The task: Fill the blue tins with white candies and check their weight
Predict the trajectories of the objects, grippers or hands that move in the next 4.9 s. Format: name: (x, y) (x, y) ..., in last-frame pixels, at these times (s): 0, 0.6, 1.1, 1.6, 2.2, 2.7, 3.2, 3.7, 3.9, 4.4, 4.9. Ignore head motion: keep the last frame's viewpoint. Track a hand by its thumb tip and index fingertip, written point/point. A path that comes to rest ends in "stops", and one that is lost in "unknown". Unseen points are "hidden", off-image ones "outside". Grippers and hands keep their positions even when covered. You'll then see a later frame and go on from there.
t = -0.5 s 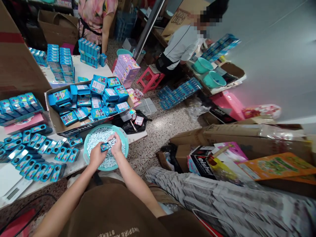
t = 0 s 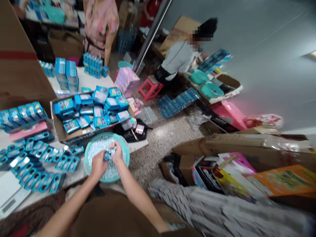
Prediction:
blue candy tin: (107, 156) (107, 159) (109, 159) (108, 162) (108, 162) (110, 163) (110, 161) (106, 160) (105, 161) (102, 159) (91, 166)
left hand: (107, 163)/(107, 155) (106, 164)/(108, 154) (110, 163)/(109, 156) (111, 164)/(109, 157) (112, 165)/(109, 158) (112, 166)/(109, 160) (112, 165)/(110, 158) (109, 163)/(107, 157) (108, 163)/(107, 157) (106, 161)/(103, 155) (96, 168)/(90, 163)

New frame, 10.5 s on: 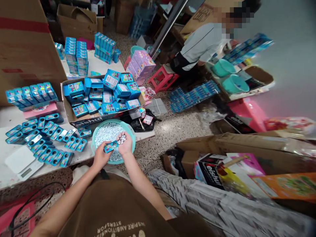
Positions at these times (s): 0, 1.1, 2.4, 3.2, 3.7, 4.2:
blue candy tin: (111, 146) (113, 146) (99, 152) (85, 166) (10, 185) (5, 172)
left hand: (112, 150)/(111, 143) (115, 150)/(114, 144) (102, 156)/(100, 148) (84, 171)/(84, 163) (16, 184)/(4, 184) (8, 171)/outside
right hand: (124, 131)/(124, 135) (124, 135)/(120, 140) (124, 142)/(121, 145) (120, 143)/(119, 147) (112, 143)/(111, 145) (84, 167)/(84, 169)

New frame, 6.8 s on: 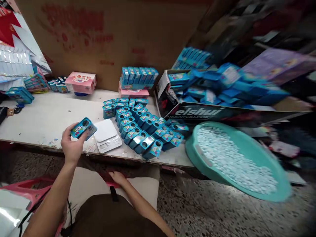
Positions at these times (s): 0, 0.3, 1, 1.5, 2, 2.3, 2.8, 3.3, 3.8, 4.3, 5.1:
blue candy tin: (83, 129) (92, 127) (100, 119) stops
handful of white candies: hidden hidden hidden hidden hidden hidden hidden hidden (127, 111) (109, 106) (110, 108)
left hand: (88, 131)/(78, 123) (95, 128)/(89, 121) (104, 123)/(95, 114) (93, 132)/(85, 123) (91, 131)/(86, 124) (90, 128)/(84, 122) (89, 128)/(82, 122) (117, 141)/(116, 136) (87, 136)/(86, 134) (87, 139)/(87, 137) (88, 139)/(87, 137)

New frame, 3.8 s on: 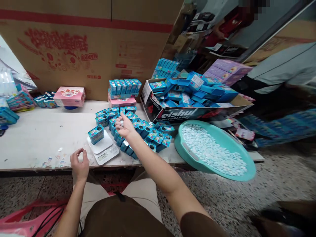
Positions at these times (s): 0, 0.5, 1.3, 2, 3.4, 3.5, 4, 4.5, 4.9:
blue candy tin: (102, 120) (102, 120) (102, 120) (102, 120) (102, 120) (101, 120) (94, 119) (97, 135) (98, 136)
handful of white candies: (121, 123) (103, 120) (104, 121) hidden hidden (141, 157) (157, 157) (147, 157) (146, 157)
left hand: (85, 152)/(83, 150) (84, 155)/(84, 153) (85, 155)/(84, 153) (85, 154)/(85, 152) (97, 125)/(91, 118) (103, 124)/(96, 118) (97, 124)/(90, 119) (99, 140)/(92, 134) (82, 150)/(73, 145)
right hand: (121, 111)/(123, 119) (104, 108)/(104, 116) (104, 110)/(105, 116) (109, 110)/(109, 115) (138, 140)/(141, 152) (139, 142)/(141, 155) (155, 141)/(158, 152) (145, 142)/(149, 153) (144, 144)/(149, 155)

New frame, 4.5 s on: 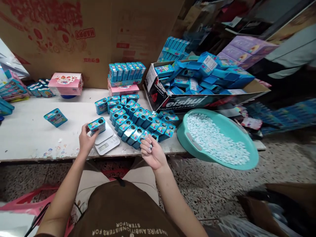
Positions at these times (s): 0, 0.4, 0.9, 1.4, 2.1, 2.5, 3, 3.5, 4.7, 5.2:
handful of white candies: (150, 148) (149, 147) (146, 147) (124, 122) (101, 117) (104, 115) hidden hidden hidden hidden
left hand: (99, 131)/(91, 125) (82, 141)/(71, 136) (81, 142)/(76, 138) (80, 142)/(78, 139) (80, 144)/(78, 141) (80, 144)/(78, 141) (80, 143)/(79, 140) (80, 141)/(79, 139) (75, 151)/(74, 147) (79, 149)/(78, 145)
right hand: (147, 133)/(151, 144) (146, 134)/(151, 145) (144, 134)/(148, 145) (123, 113)/(125, 117) (101, 100)/(101, 111) (104, 99)/(104, 110) (119, 101)/(119, 112) (134, 110)/(134, 122) (103, 118)/(104, 120) (146, 129)/(150, 135)

